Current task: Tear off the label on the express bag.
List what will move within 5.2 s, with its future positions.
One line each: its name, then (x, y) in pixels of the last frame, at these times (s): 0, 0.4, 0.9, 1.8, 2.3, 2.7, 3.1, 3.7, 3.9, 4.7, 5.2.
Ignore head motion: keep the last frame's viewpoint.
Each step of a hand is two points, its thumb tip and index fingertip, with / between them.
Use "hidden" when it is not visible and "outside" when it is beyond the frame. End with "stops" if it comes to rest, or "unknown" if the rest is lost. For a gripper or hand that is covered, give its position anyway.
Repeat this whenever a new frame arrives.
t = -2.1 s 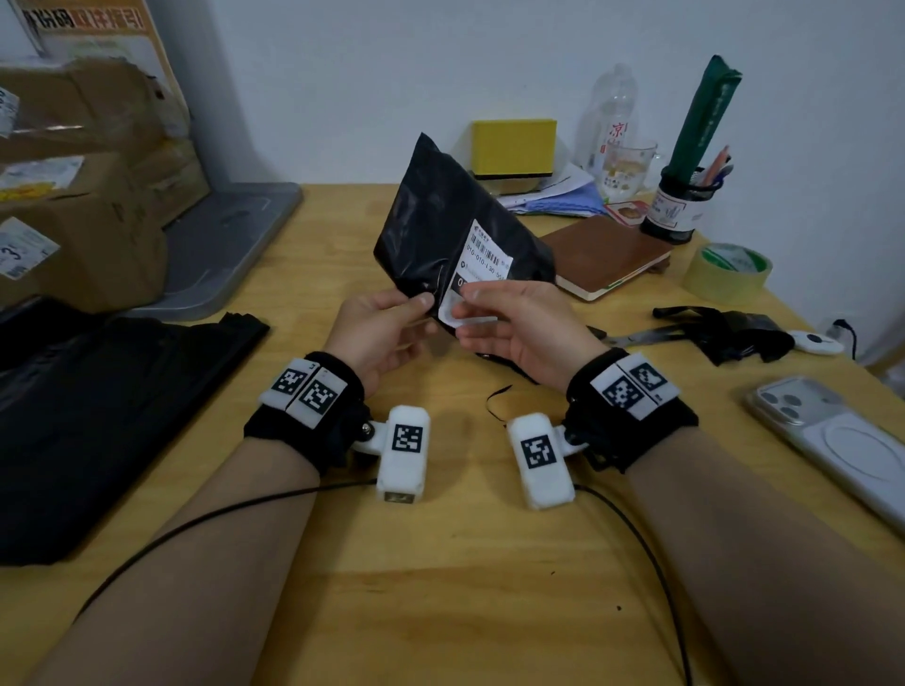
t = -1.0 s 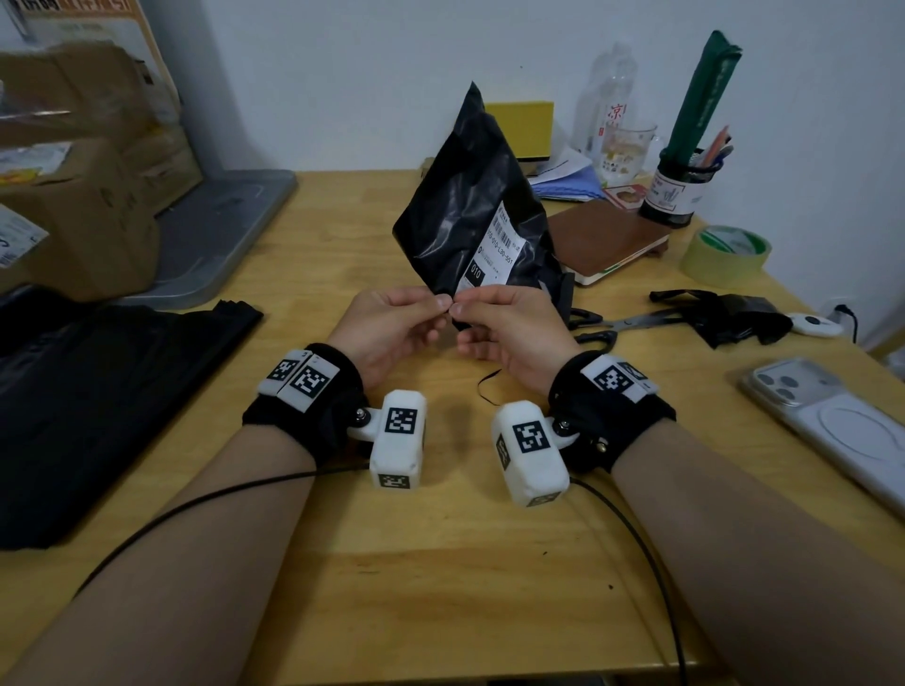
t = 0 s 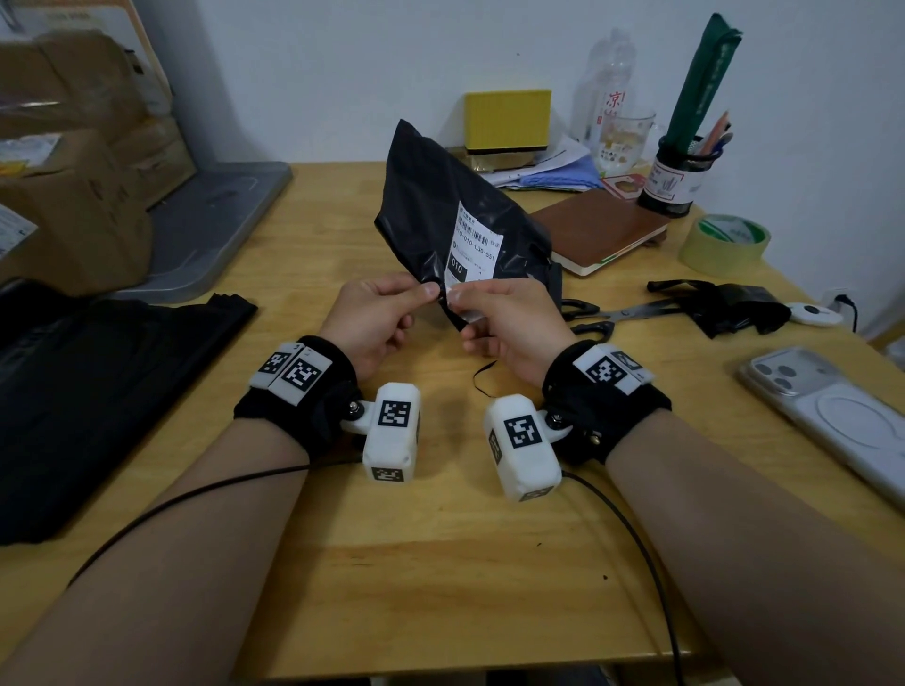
old black express bag: (452, 223) (450, 228) (447, 231) (438, 187) (436, 185) (434, 186) (437, 189) (437, 194) stops
white shipping label: (472, 255) (469, 256) (465, 258) (459, 238) (459, 238) (460, 238) (464, 243) (467, 247) (469, 247) (476, 246) (480, 247)
left hand: (437, 287)/(433, 293) (430, 284)/(428, 290) (430, 283)/(427, 289) (402, 260)/(398, 257) (397, 257)/(392, 253) (391, 255)/(386, 251) (388, 253)/(382, 247) (379, 251)/(372, 246) (377, 250)/(372, 243) (372, 250)/(368, 242) (366, 248)/(364, 241)
right hand: (451, 297)/(448, 300) (453, 296)/(452, 298) (459, 291)/(455, 295) (465, 280)/(454, 286) (478, 273)/(468, 276) (483, 271)/(474, 273) (490, 270)/(480, 273) (499, 269)/(487, 270) (502, 267)/(492, 269) (516, 260)/(506, 262) (525, 261)/(516, 261)

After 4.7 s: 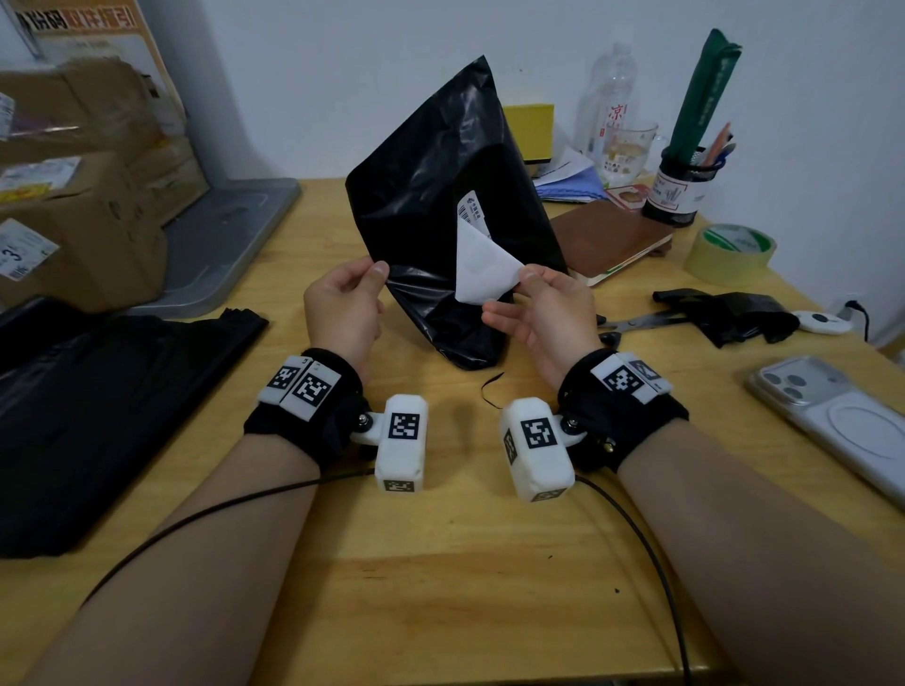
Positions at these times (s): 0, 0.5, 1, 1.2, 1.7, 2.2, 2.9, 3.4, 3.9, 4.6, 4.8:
old black express bag: (445, 212) (444, 215) (443, 218) (443, 219) (441, 219) (430, 224) (419, 228) (409, 227) (391, 241) (406, 315) (406, 315)
white shipping label: (482, 259) (486, 260) (493, 261) (496, 260) (503, 260) (506, 259) (510, 258) (516, 255) (539, 236) (492, 246) (500, 301)
left hand: (381, 265)/(376, 257) (374, 263)/(372, 256) (370, 261)/(370, 255) (371, 261)/(369, 256) (366, 262)/(366, 255) (358, 266)/(360, 261) (347, 276)/(346, 267) (344, 280)/(344, 272) (336, 291)/(333, 287) (478, 232)/(500, 255) (496, 294)/(514, 308)
right hand: (522, 273)/(512, 274) (531, 273)/(522, 274) (541, 275)/(534, 276) (546, 273)/(536, 274) (559, 269)/(546, 270) (564, 265)/(554, 264) (576, 269)/(567, 267) (586, 273)/(580, 269) (594, 266)/(587, 263) (482, 259)/(478, 276) (481, 340)/(481, 344)

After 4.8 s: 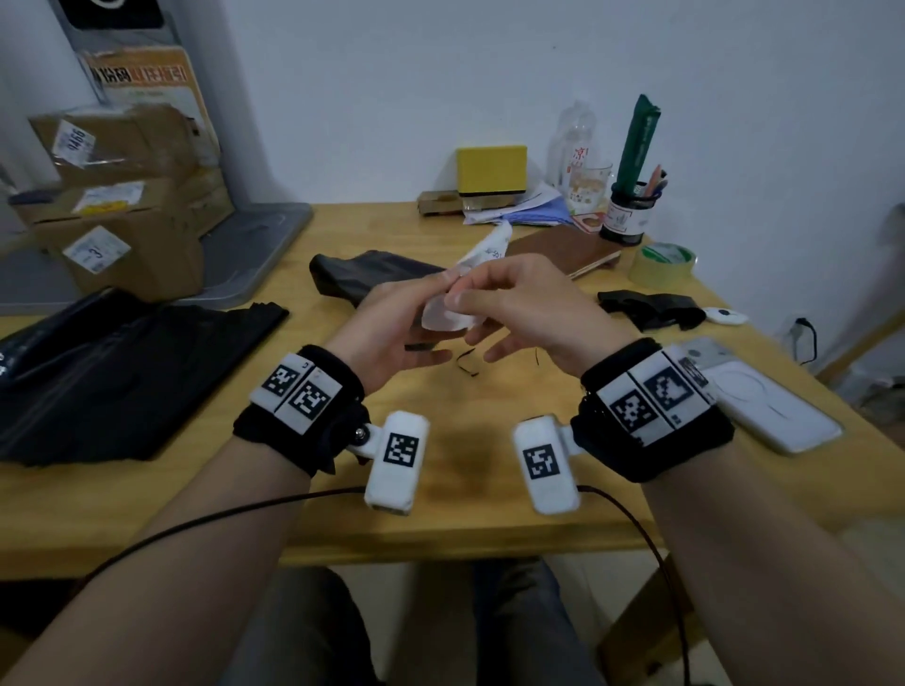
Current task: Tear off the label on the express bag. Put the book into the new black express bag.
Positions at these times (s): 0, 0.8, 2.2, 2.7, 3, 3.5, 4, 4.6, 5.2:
old black express bag: (375, 276) (375, 276) (375, 276) (375, 276) (375, 276) (375, 276) (408, 269) (549, 204) (624, 265)
white shipping label: (464, 280) (439, 440) (442, 472) stops
left hand: (459, 272)/(474, 286) (420, 447)/(410, 434) (426, 394)/(426, 399) (413, 412)/(424, 423) (414, 420)/(420, 440) (391, 352)/(380, 352) (388, 262)/(386, 257) (533, 204)/(541, 197) (499, 257)/(492, 240)
right hand: (448, 300)/(449, 304) (468, 449)/(486, 475) (468, 372)/(459, 395) (465, 405)/(462, 454) (454, 418)/(462, 469) (467, 343)/(467, 359) (461, 276)/(453, 289) (600, 226)/(603, 209) (563, 275)/(556, 287)

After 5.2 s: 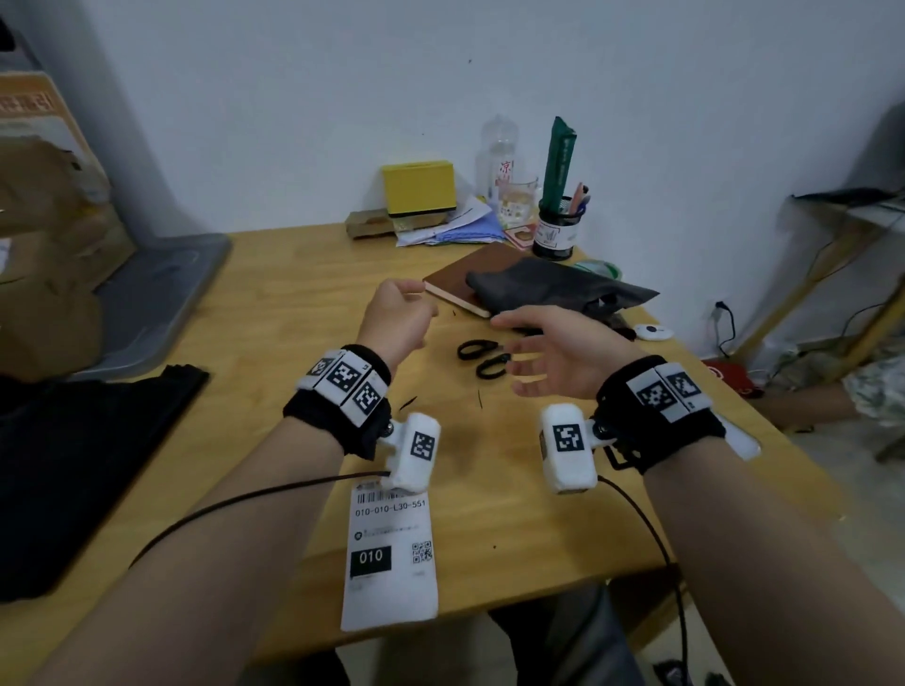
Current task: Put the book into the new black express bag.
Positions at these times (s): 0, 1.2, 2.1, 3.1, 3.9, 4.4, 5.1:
new black express bag: (71, 467) (246, 410) (307, 435) (297, 428) (209, 329) (292, 316) (438, 258)
spare black express bag: hidden (163, 450) (254, 462) (216, 441) (216, 441) (216, 441) (273, 383)
left hand: (430, 304)/(422, 285) (242, 380)/(252, 370) (245, 413)/(240, 421) (254, 380)/(254, 391) (12, 261)/(27, 268) (269, 247)/(302, 258) (285, 397)/(211, 375)
right hand: (496, 323)/(491, 331) (280, 365)/(292, 375) (268, 398)/(284, 405) (294, 393)/(298, 408) (300, 327)/(294, 328) (324, 289)/(322, 281) (451, 268)/(450, 265)

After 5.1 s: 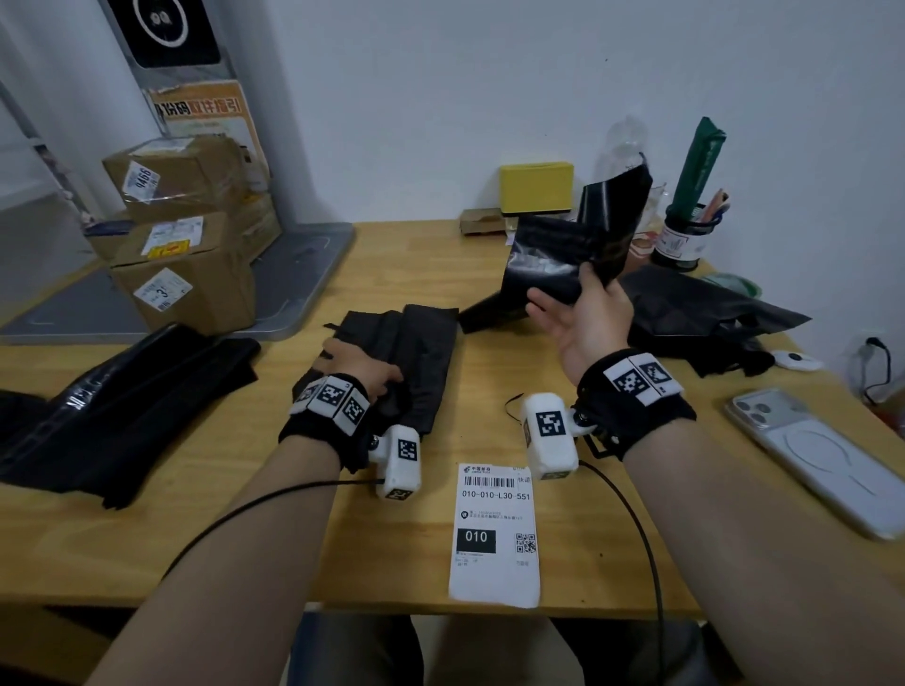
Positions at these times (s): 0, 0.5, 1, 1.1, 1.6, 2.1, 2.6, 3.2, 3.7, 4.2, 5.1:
new black express bag: (568, 257) (563, 246) (526, 243) (523, 240) (487, 260) (453, 348) (447, 291) (495, 245) (474, 236) (461, 228) (469, 307)
spare black express bag: (396, 361) (384, 337) (236, 337) (232, 344) (230, 374) stops
left hand: (399, 376)/(339, 348) (366, 345)/(361, 353) (231, 351)/(158, 348) (246, 328)/(186, 318) (466, 218)/(464, 213) (424, 101)/(443, 118) (447, 49)/(470, 33) (461, 119)/(460, 112) (437, 92)/(448, 104) (409, 77)/(411, 74) (453, 315)/(454, 321)
right hand: (578, 269)/(574, 266) (577, 260)/(576, 252) (540, 254)/(536, 248) (538, 252)/(536, 243) (530, 238)/(521, 233) (531, 198)/(537, 176) (492, 97)/(506, 96) (505, 132)/(521, 129) (523, 140)/(518, 147) (527, 141)/(525, 158) (503, 309)/(528, 333)

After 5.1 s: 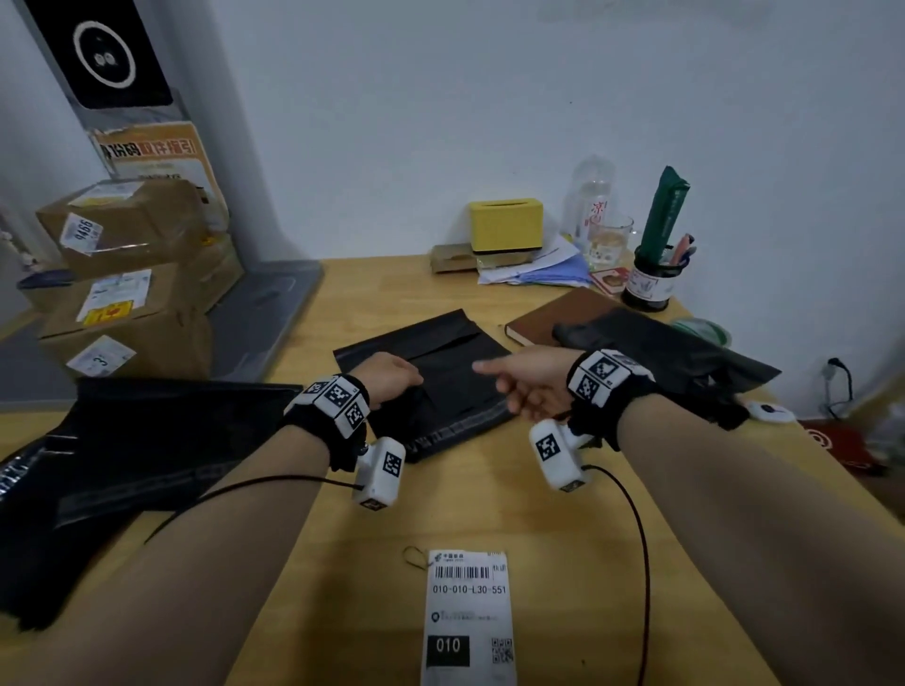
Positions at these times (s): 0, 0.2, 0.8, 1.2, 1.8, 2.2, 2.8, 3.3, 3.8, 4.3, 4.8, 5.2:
old black express bag: (672, 354) (672, 354) (695, 348) (717, 353) (720, 356) (675, 368) stops
new black express bag: (436, 379) (438, 382) (438, 381) (438, 381) (438, 381) (438, 381) (408, 394) (408, 387) (420, 400) (405, 347) (419, 344) (423, 344)
brown leather book: (554, 320) (554, 320) (554, 320) (580, 309) (569, 307) (468, 286) (451, 337) (457, 335) (467, 326) (484, 404) (475, 426) (470, 413)
left hand: (423, 374)/(424, 377) (421, 377)/(410, 382) (487, 320)/(483, 328) (534, 323)/(522, 325) (531, 311)/(519, 321) (427, 300)/(412, 317) (422, 406)/(429, 399) (453, 423)/(447, 410) (423, 392)/(399, 389) (408, 355)/(382, 366) (418, 349)/(391, 351) (428, 359)/(420, 354)
right hand: (473, 370)/(500, 396) (492, 322)/(487, 350) (571, 294)/(571, 307) (571, 315)/(594, 329) (574, 319)/(591, 335) (508, 294)/(504, 327) (488, 344)/(460, 361) (491, 350)/(469, 366) (503, 339)/(495, 344) (535, 359)/(527, 374) (519, 374)/(519, 397) (513, 372)/(519, 394)

